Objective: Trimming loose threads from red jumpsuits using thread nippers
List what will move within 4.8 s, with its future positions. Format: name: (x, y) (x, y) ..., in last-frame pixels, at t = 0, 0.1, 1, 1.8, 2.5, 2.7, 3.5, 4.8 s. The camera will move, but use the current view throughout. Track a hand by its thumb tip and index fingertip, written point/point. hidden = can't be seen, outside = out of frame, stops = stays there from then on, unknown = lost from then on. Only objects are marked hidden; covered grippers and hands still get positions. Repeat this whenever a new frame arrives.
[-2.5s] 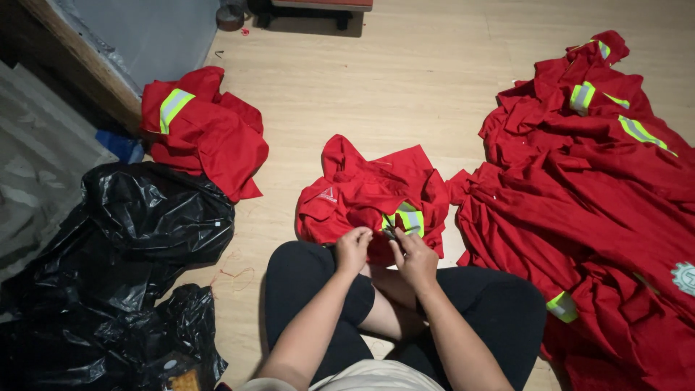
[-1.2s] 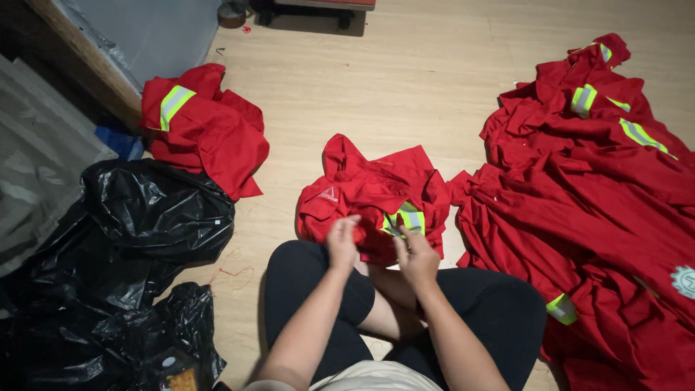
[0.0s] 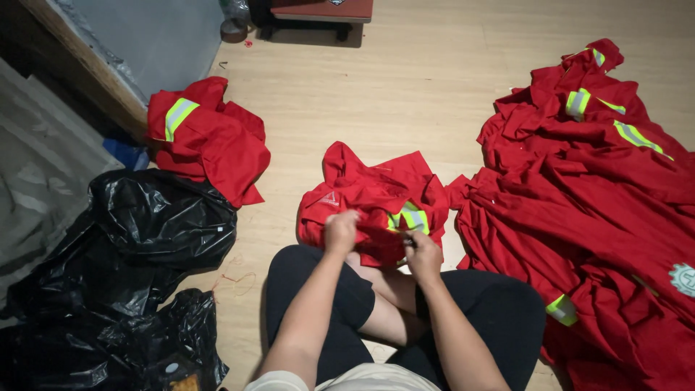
black thread nippers: (409, 241) (420, 239) (388, 269) (391, 302) stops
left hand: (355, 214)/(361, 216) (328, 210)/(331, 206) (315, 204)/(312, 204) (388, 232)/(387, 232) (373, 237)/(375, 234) (375, 237)/(377, 230) (376, 254)/(387, 223) (379, 257)/(379, 231)
right hand: (406, 241)/(405, 232) (416, 239)/(413, 230) (387, 280)/(388, 271) (420, 239)/(422, 229) (418, 237)/(424, 222) (423, 231)/(425, 226) (422, 222)/(418, 219) (425, 231)/(426, 239)

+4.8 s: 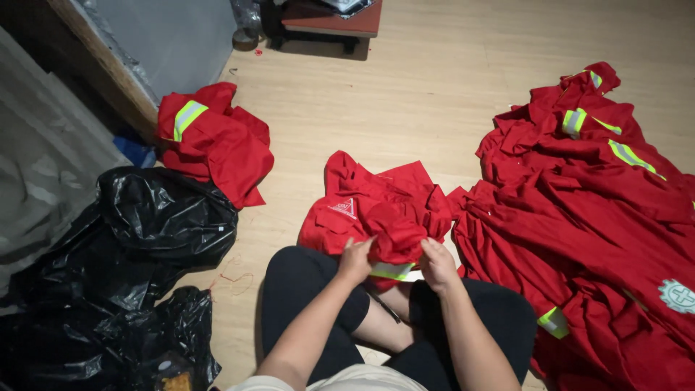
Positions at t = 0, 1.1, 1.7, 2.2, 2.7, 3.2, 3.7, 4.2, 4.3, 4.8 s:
left hand: (375, 263)/(376, 237) (398, 245)/(397, 242) (401, 245)/(399, 248) (398, 240)/(399, 245) (413, 274)/(397, 229) (358, 243)/(364, 239) (356, 214)/(361, 206) (402, 235)/(399, 236) (399, 233)/(395, 236) (404, 240)/(403, 236)
right hand: (420, 238)/(421, 245) (425, 232)/(417, 228) (430, 232)/(428, 230) (410, 249)/(405, 244) (415, 242)/(412, 243) (450, 228)/(447, 234) (461, 225)/(458, 234) (446, 227)/(447, 226) (421, 235)/(440, 221) (409, 242)/(415, 245)

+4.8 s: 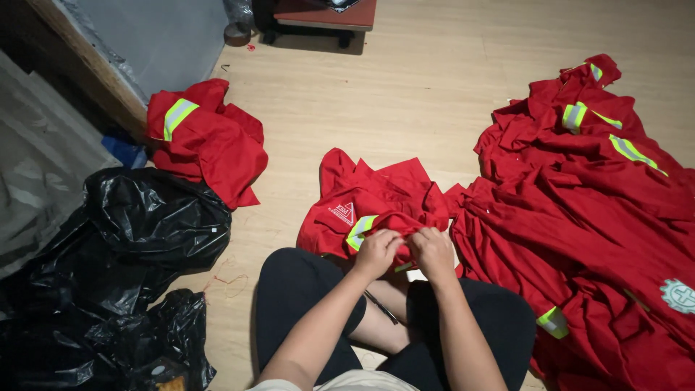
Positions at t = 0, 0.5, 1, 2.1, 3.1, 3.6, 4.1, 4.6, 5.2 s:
left hand: (402, 239)/(401, 235) (371, 239)/(375, 237) (410, 256)/(403, 246) (393, 269)/(393, 222) (383, 243)/(373, 235) (389, 253)/(383, 238) (371, 249)/(378, 245) (372, 235)/(372, 224) (367, 227)/(374, 227)
right hand: (408, 242)/(414, 244) (436, 230)/(432, 231) (415, 231)/(413, 232) (403, 251)/(405, 252) (406, 243)/(398, 238) (401, 243)/(399, 241) (427, 237)/(430, 230) (423, 239)/(429, 230) (409, 236)/(415, 230)

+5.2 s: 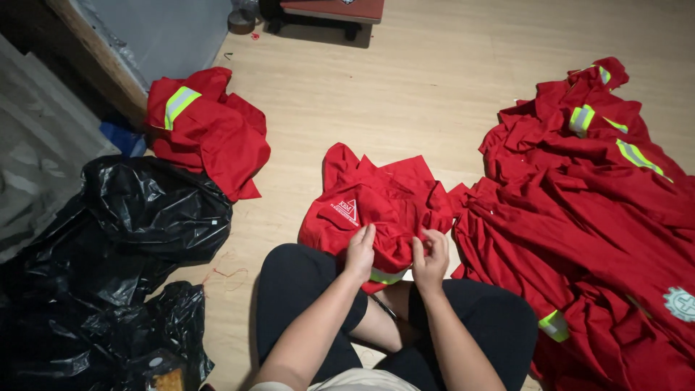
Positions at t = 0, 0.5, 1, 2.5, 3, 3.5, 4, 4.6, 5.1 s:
left hand: (372, 226)/(379, 226) (406, 277)/(396, 224) (362, 236)/(368, 227) (378, 238)/(375, 233) (375, 237)/(372, 229) (370, 230)/(370, 225) (348, 221)/(352, 213) (419, 234)/(414, 219) (389, 217)/(392, 217)
right hand: (415, 237)/(422, 231) (418, 241)/(418, 243) (444, 230)/(447, 231) (447, 229)/(467, 209) (472, 223)/(478, 220) (443, 235)/(444, 234) (429, 230)/(434, 219) (429, 229)/(427, 227) (435, 228)/(433, 219)

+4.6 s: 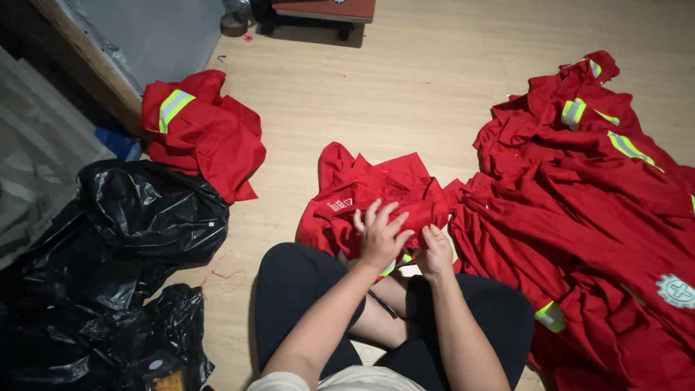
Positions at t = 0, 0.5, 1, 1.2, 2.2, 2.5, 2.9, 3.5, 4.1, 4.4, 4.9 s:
black thread nippers: (382, 304) (382, 304) (382, 304) (382, 304) (382, 304) (382, 304) (398, 284) (419, 258) (407, 253) (402, 260) (406, 261)
left hand: (413, 230)/(407, 215) (382, 215)/(386, 214) (404, 228)/(403, 231) (398, 224)/(398, 228) (320, 200)/(296, 203) (398, 237)/(394, 212) (398, 231)/(395, 231) (346, 201)/(335, 191) (403, 238)/(397, 238) stops
right hand: (422, 225)/(421, 223) (429, 224)/(427, 215) (424, 228)/(423, 222) (421, 227)/(419, 222) (415, 260)/(415, 258) (383, 303)/(387, 293) (378, 299)/(382, 295) (417, 262)/(414, 257) (418, 258)/(408, 256) (410, 261)/(400, 258) (413, 258)/(402, 256)

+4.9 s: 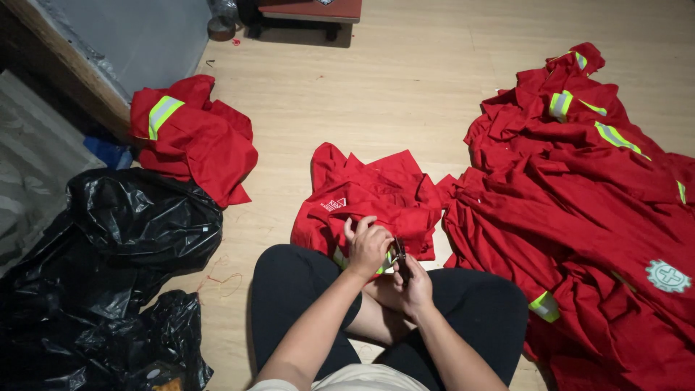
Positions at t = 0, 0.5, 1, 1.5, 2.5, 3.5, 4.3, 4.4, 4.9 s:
red jumpsuit with reflective stripe: (366, 210) (366, 210) (365, 212) (367, 212) (370, 211) (371, 212) (348, 207) stops
black thread nippers: (401, 258) (399, 253) (425, 261) (442, 222) (439, 215) (449, 218) (393, 231) (399, 227) (446, 218)
left hand: (394, 236)/(389, 239) (395, 237)/(389, 240) (366, 221)/(364, 223) (385, 246)/(379, 201) (373, 244)/(367, 213) (372, 248)/(379, 226) (284, 184)/(265, 174) (272, 184)/(258, 177) (265, 187)/(255, 179)
right hand: (408, 255)/(397, 253) (403, 253)/(394, 247) (438, 248)/(419, 244) (411, 232)/(430, 235) (411, 221)/(426, 226) (420, 222)/(437, 225) (380, 243)/(385, 234) (381, 234)/(386, 227) (435, 217)/(433, 213)

